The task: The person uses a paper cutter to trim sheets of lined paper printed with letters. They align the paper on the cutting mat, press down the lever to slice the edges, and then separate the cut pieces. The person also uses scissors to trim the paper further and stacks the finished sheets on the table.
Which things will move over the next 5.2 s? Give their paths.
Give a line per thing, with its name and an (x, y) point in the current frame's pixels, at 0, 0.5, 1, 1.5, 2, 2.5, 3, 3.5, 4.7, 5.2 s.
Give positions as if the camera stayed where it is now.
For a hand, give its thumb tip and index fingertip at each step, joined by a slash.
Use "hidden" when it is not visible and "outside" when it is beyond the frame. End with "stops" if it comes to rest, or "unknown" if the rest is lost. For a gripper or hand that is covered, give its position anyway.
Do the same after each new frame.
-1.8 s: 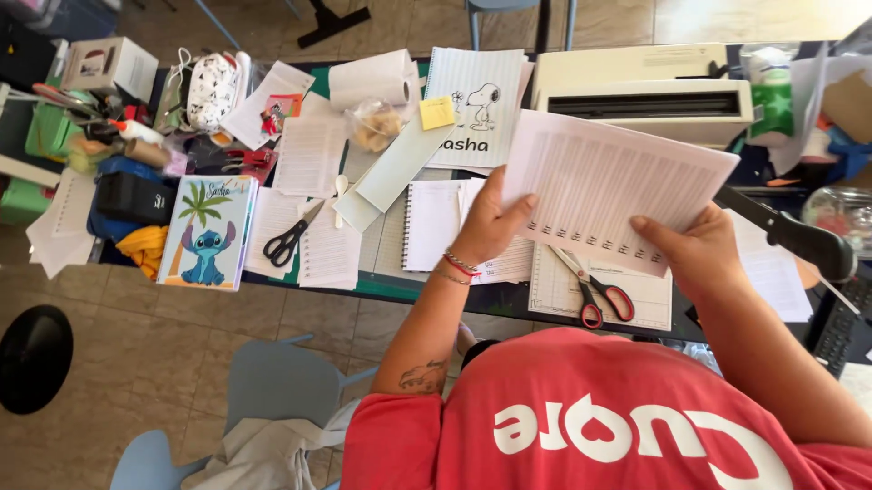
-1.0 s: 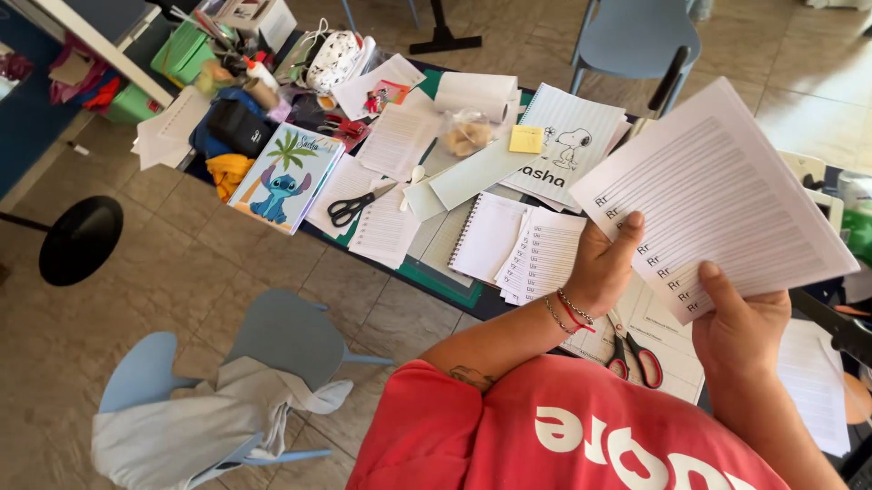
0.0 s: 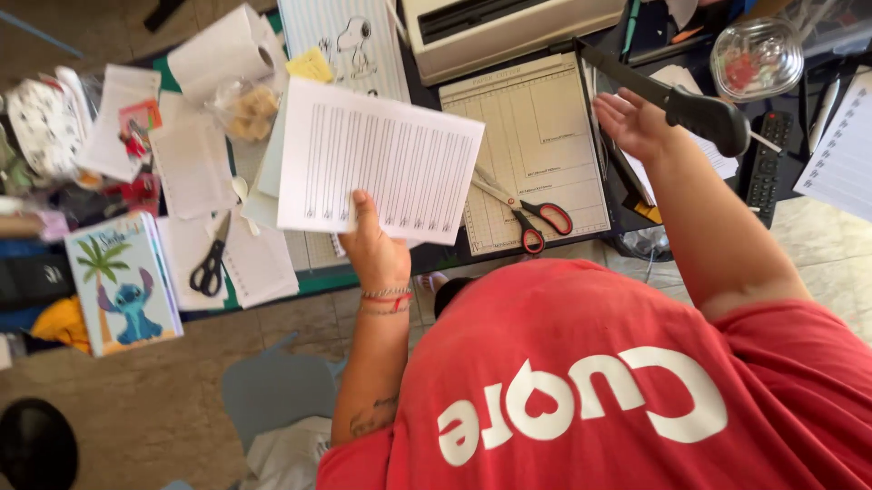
stack of lined sheets printed Rr: (379, 161) (356, 186) (360, 177) (372, 177) (386, 182) (391, 192) (355, 237) (364, 223) (381, 199) (407, 185)
guillotine paper cutter with black lever: (525, 152) (525, 152) (525, 152) (525, 152) (525, 152) (523, 159) (521, 165) (509, 172) (526, 151) (520, 154)
left hand: (353, 196)/(350, 190) (341, 208)/(342, 198) (345, 199)/(338, 189) (357, 195)/(353, 188) (367, 195)/(357, 187) (370, 220)/(363, 206) (339, 263)/(342, 250) (346, 246)/(358, 235) (362, 222)/(363, 215) (385, 201)/(379, 193)
right hand: (622, 96)/(612, 94) (613, 88)/(597, 86) (733, 104)/(707, 87) (697, 185)/(704, 198) (644, 192)/(673, 201) (596, 90)/(613, 46) (614, 74)/(622, 53) (649, 85)/(656, 64) unknown

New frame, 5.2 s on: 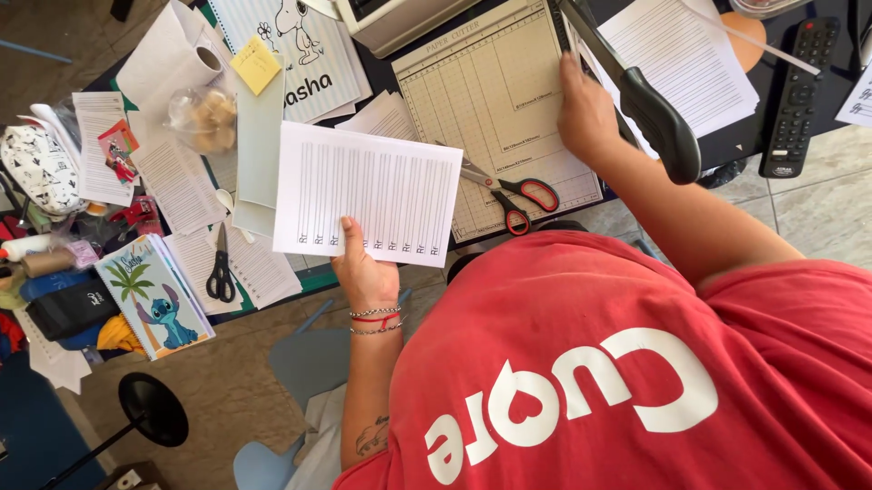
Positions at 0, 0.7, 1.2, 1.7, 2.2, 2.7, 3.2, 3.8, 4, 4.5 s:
stack of lined sheets printed Rr: (368, 193) (428, 153) (490, 153) (435, 162) (450, 164) (542, 120) (530, 91) (530, 90) (528, 92) (533, 99)
guillotine paper cutter with black lever: (499, 120) (515, 111) (498, 117) stops
left hand: (346, 219)/(341, 208) (401, 167)/(400, 159) (466, 168)/(473, 150) (381, 188)/(387, 168) (409, 171)/(418, 152) (509, 115)/(513, 113) (477, 96)/(462, 73) (499, 139)/(500, 143) (504, 187)/(501, 177) (499, 174)/(484, 148)
right hand: (570, 96)/(567, 57) (610, 194)/(602, 172) (534, 175)/(528, 148) (471, 183)/(475, 152) (484, 188)/(495, 145) (576, 132)/(588, 114) (570, 99)/(582, 74) stops

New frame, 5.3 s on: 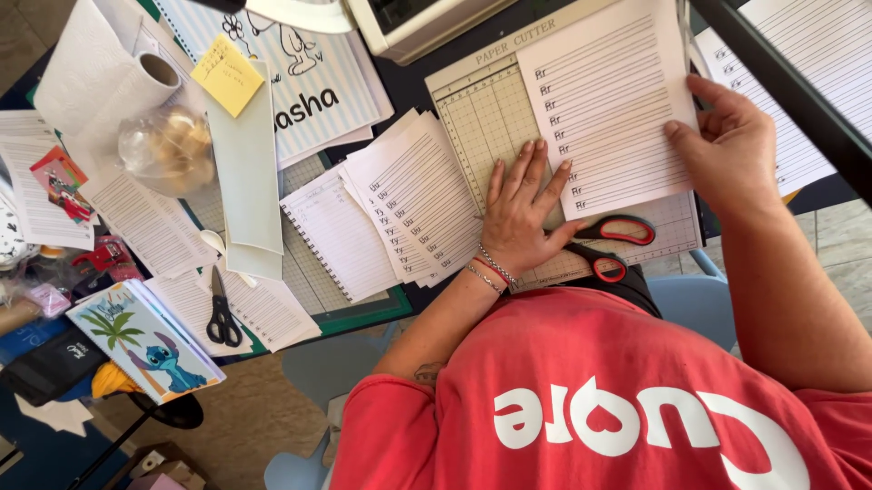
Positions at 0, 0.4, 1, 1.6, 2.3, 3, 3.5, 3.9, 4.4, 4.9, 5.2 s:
left hand: (587, 222)/(568, 163) (583, 218)/(567, 162) (581, 216)/(569, 162) (584, 216)/(569, 162) (586, 218)/(570, 165) (588, 223)/(563, 155) (574, 181)/(540, 93) (567, 174)/(542, 91) stops
right hand: (670, 124)/(688, 82) (668, 127)/(688, 83) (698, 125)/(704, 93) (705, 210)/(711, 192) (684, 187)/(699, 165) (675, 188)/(666, 176) (650, 199)/(686, 141) (639, 204)/(658, 146) (640, 206)/(667, 135) stops

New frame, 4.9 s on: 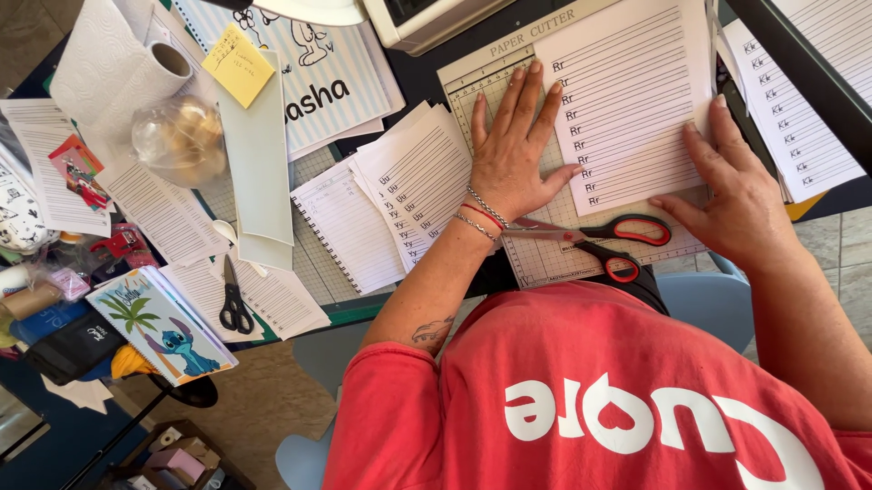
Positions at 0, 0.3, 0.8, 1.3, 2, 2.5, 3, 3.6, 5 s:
right hand: (660, 204)/(689, 126) (660, 205)/(689, 128) (662, 205)/(689, 124) (702, 193)/(717, 128) (716, 159)/(717, 127) (714, 141)/(720, 116) (703, 135)/(711, 104) (702, 135)/(711, 102) (725, 180)/(719, 161)

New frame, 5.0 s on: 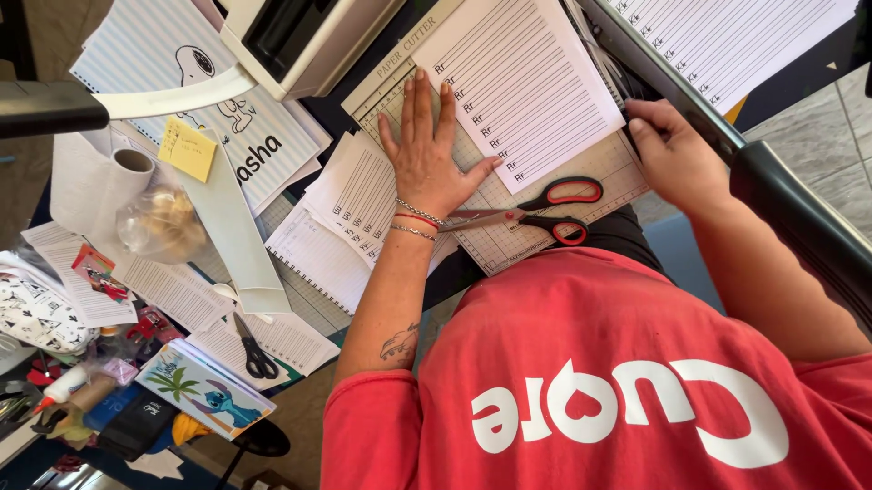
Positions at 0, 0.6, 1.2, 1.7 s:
right hand: (636, 124)/(629, 106) (625, 114)/(626, 119) stops

